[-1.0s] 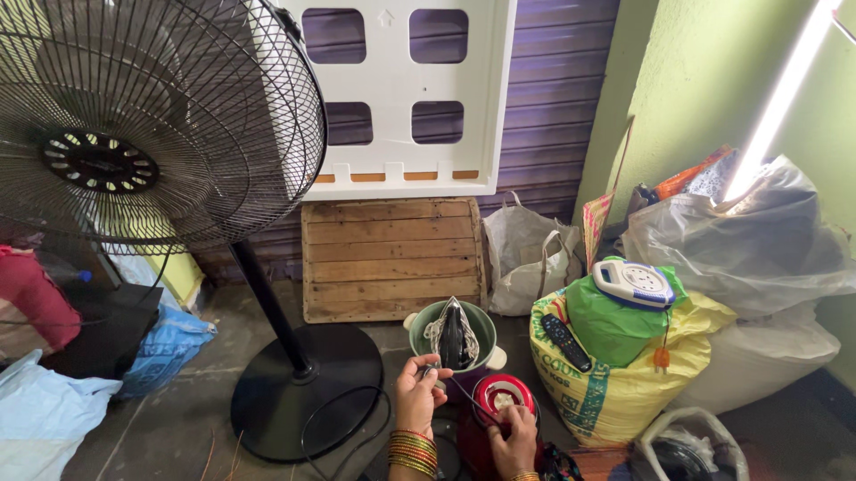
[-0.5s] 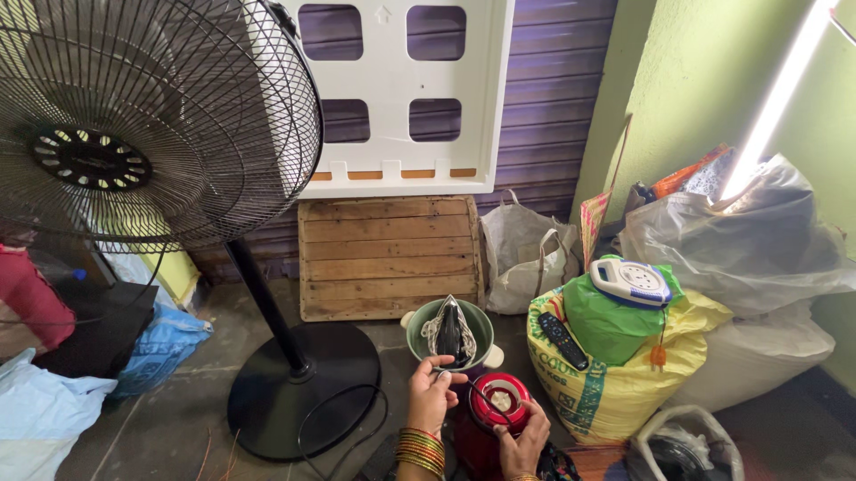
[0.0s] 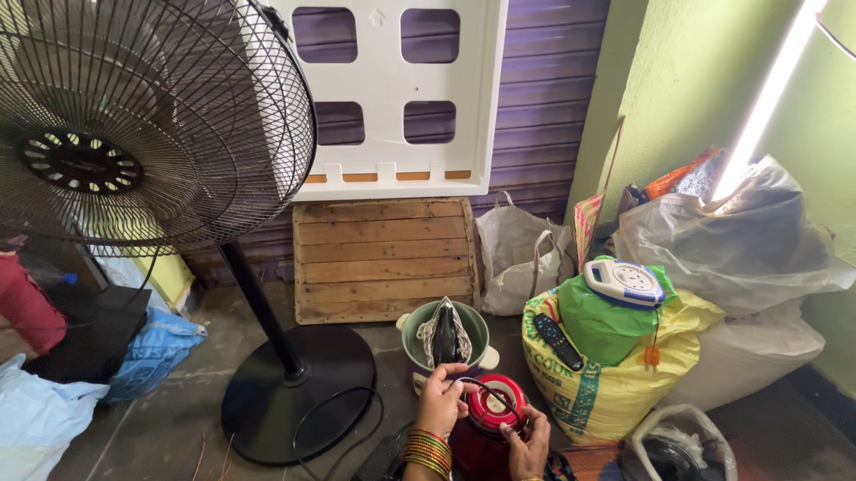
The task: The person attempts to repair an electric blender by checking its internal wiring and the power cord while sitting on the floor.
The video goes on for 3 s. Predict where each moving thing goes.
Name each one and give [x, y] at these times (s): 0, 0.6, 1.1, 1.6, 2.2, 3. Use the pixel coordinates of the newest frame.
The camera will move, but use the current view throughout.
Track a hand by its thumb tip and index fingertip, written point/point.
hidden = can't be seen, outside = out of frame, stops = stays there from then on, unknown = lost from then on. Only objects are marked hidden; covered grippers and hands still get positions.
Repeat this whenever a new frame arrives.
black blender power cord: [487, 387] [492, 394] [490, 399] [494, 402] [477, 416] [472, 382]
left hand: [460, 380]/[466, 368] [470, 394]/[472, 381] [463, 401]/[465, 391] [473, 411]/[476, 398] [436, 438]/[422, 448] [423, 409]/[421, 420]
right hand: [502, 421]/[522, 404] [505, 424]/[522, 404] [514, 414]/[522, 407] [514, 415]/[525, 410] [517, 409]/[521, 419] [526, 410]/[530, 408]

